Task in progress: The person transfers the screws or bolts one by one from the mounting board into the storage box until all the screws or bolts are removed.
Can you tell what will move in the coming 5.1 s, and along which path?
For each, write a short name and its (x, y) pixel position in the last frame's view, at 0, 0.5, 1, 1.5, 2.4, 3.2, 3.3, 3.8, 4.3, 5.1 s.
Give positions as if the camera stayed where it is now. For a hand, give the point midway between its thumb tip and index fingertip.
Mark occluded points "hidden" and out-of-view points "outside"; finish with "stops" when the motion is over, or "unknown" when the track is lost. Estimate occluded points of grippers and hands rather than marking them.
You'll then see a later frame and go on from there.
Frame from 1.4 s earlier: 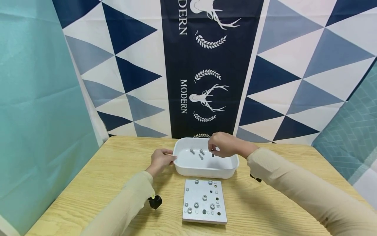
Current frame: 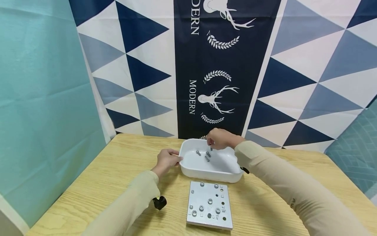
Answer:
silver socket-head bolt: (211, 147) (215, 147) (232, 160) stops
right hand: (217, 146) (221, 146) (220, 146) (218, 163) (215, 200) (214, 203) (214, 203) (213, 203) stops

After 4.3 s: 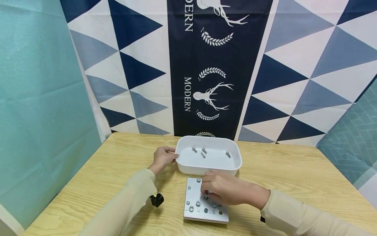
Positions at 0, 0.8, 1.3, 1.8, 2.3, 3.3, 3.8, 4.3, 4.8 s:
silver socket-head bolt: (206, 194) (207, 195) (205, 190) (207, 175) (211, 162) (211, 148) (209, 146) (209, 146) (209, 155)
right hand: (211, 195) (211, 196) (210, 191) (212, 177) (217, 163) (217, 148) (216, 144) (215, 144) (213, 146)

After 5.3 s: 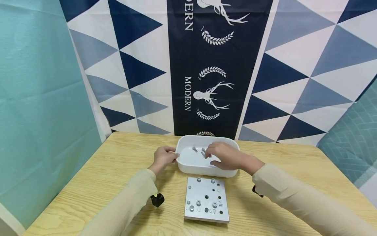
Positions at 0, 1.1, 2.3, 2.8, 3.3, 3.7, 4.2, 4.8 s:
right hand: (214, 162) (214, 207) (210, 211) (209, 210) (209, 211) (210, 211) (211, 210) (211, 208)

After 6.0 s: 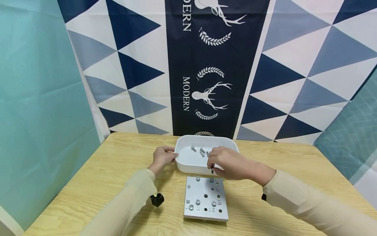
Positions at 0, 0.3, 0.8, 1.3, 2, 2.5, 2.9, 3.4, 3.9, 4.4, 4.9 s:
black bolt: (213, 169) (214, 159) (213, 151) (210, 145) (209, 142) (209, 143) (208, 144) (208, 151) stops
right hand: (217, 169) (219, 159) (218, 152) (215, 144) (214, 140) (214, 140) (213, 142) (214, 143) (209, 156) (204, 179) (199, 201)

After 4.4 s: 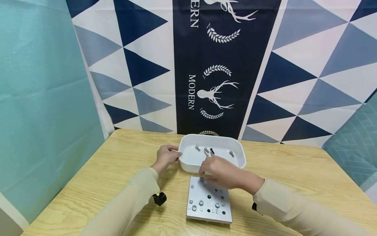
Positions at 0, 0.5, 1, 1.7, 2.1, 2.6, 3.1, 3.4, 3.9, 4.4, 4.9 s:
right hand: (208, 179) (203, 202) (200, 210) (198, 210) (198, 210) (199, 210) (198, 210) (198, 211) (197, 211) (198, 209) (199, 206)

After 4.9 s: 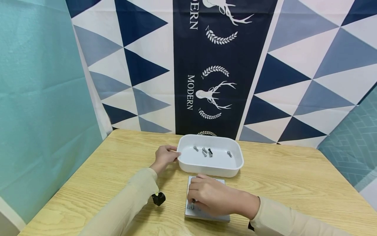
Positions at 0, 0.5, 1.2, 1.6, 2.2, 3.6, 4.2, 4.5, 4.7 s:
long silver socket-head bolt: (193, 204) (194, 200) (199, 187) (203, 170) (204, 156) (200, 142) (199, 149) (199, 149) (198, 157)
right hand: (198, 203) (201, 199) (205, 186) (209, 170) (209, 155) (206, 140) (204, 146) stops

